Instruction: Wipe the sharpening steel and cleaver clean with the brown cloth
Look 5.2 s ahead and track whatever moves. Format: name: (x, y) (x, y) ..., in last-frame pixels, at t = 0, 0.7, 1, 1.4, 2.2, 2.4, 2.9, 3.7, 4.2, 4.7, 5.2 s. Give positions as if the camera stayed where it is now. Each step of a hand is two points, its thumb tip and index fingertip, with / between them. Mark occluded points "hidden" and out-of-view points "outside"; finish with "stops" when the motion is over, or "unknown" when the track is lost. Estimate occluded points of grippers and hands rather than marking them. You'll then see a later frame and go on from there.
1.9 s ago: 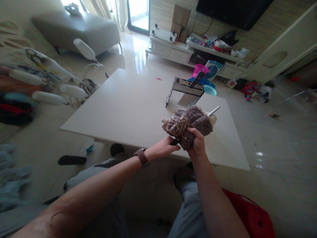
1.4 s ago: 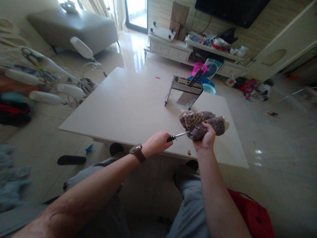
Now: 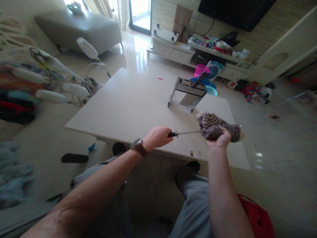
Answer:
black-handled sharpening steel: (188, 133) (188, 129) (189, 134) (189, 130) (188, 130) (187, 129) (188, 130) (192, 135) (187, 129) (188, 127) (189, 126)
brown patterned cloth: (218, 128) (215, 126) (213, 125) (198, 124) (197, 125) (189, 126) (195, 126) (217, 129) (215, 126) (191, 125) (192, 125)
left hand: (170, 137)/(168, 139) (176, 139)/(174, 141) (173, 141)/(171, 144) (175, 138)/(173, 141) (173, 138)/(172, 141) (175, 138)/(173, 140) (175, 140)/(173, 141) (174, 139)/(172, 142) (172, 135)/(168, 138) (179, 137)/(176, 139) (181, 135)/(177, 136)

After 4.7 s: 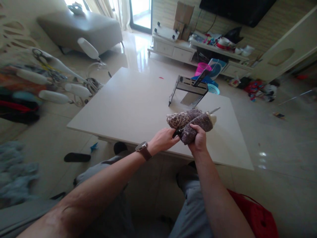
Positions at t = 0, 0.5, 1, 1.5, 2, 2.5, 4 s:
black-handled sharpening steel: (189, 126) (189, 125) (189, 125) (189, 118) (189, 116) (189, 118) (191, 118)
left hand: (179, 136)/(176, 138) (181, 134)/(178, 135) (179, 134)/(174, 135) (179, 129)/(173, 132) (178, 128)/(172, 131) (178, 130)/(172, 133) (179, 127)/(177, 135)
right hand: (190, 124)/(191, 123) (191, 123)/(192, 122) (187, 124)/(190, 122) (191, 127)/(191, 125) (189, 127)/(190, 121) (185, 124)/(190, 120) (185, 128)/(190, 123)

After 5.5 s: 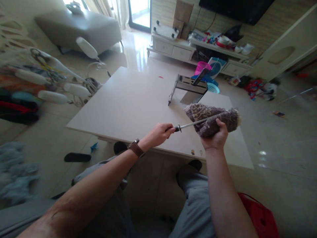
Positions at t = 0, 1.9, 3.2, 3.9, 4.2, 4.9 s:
black-handled sharpening steel: (191, 124) (197, 126) (192, 122) (191, 129) (187, 128) (182, 126)
brown patterned cloth: (212, 120) (199, 121) hidden (205, 124) (200, 124) (184, 126)
left hand: (175, 129)/(171, 136) (183, 136)/(180, 141) (179, 131)/(175, 136) (177, 134)/(171, 139) (174, 133)/(169, 138) (174, 133)/(171, 138)
right hand: (215, 120)/(215, 117) (204, 125)/(204, 119) unknown

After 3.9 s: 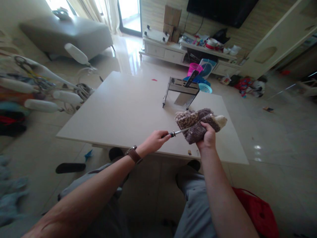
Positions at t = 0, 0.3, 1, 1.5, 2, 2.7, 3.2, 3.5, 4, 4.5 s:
black-handled sharpening steel: (185, 130) (182, 129) (177, 128) (172, 133) (171, 132) (171, 122) (172, 126) (174, 127) (174, 128) (171, 128)
brown patterned cloth: (199, 124) (193, 124) (178, 127) (183, 129) (196, 127) (185, 126) (180, 126) (181, 126) (189, 124) (198, 124)
left hand: (171, 136)/(166, 142) (169, 135)/(165, 141) (169, 135)/(166, 140) (162, 139)/(160, 144) (159, 135)/(156, 138) (160, 129)/(157, 133) (163, 132)/(160, 136) (164, 133)/(161, 137) (163, 133)/(159, 137) (160, 132)/(156, 135)
right hand: (200, 123)/(200, 119) (195, 123)/(194, 120) (178, 127)/(180, 124) (183, 127)/(184, 125) (196, 126)/(197, 123) (187, 123)/(186, 120) (182, 125)/(181, 123) (182, 125)/(182, 123) (190, 122)/(191, 119) (199, 122)/(200, 118)

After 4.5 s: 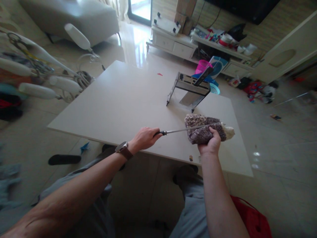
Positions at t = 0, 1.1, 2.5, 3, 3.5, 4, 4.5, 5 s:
black-handled sharpening steel: (176, 131) (180, 131) stops
brown patterned cloth: (207, 130) (188, 129) (187, 130) (188, 130) (183, 130) (192, 129) (181, 130) (183, 128)
left hand: (162, 134)/(158, 137) (169, 136)/(164, 139) (170, 135)/(166, 139) (171, 135)/(167, 139) (170, 135)/(166, 141) (171, 136)/(166, 142) (171, 135)/(169, 143) (171, 139)/(167, 145)
right hand: (209, 128)/(209, 123) (190, 127)/(189, 125) (185, 128)/(190, 124) (186, 127)/(192, 123) (181, 130)/(185, 125) (189, 127)/(193, 124) (181, 130)/(184, 128) (184, 130)/(185, 128)

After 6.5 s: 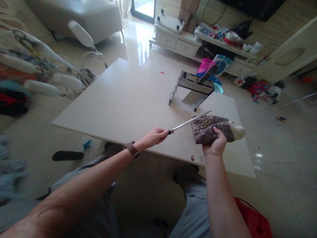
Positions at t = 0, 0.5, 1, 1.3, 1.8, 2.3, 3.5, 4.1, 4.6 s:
black-handled sharpening steel: (182, 125) (181, 124) (184, 128) (186, 130) (187, 131) (187, 132) (184, 129) (186, 134) (183, 129)
brown patterned cloth: (214, 129) (193, 129) (193, 129) (193, 128) (195, 128) (207, 126) (196, 126) (202, 127) (214, 127)
left hand: (171, 131)/(162, 140) (171, 133)/(166, 138) (173, 136)/(168, 139) (174, 138)/(168, 140) (174, 138)/(169, 140) (173, 139)/(167, 140) (171, 136)/(166, 138) (172, 138)/(167, 140) (168, 134)/(163, 137)
right hand: (213, 128)/(216, 123) (198, 128)/(197, 122) (196, 129)/(197, 124) (192, 128)/(195, 124) (193, 127)/(199, 122) (206, 127)/(212, 121) (205, 130)/(205, 123) (206, 129)/(205, 123) (220, 130)/(221, 122)

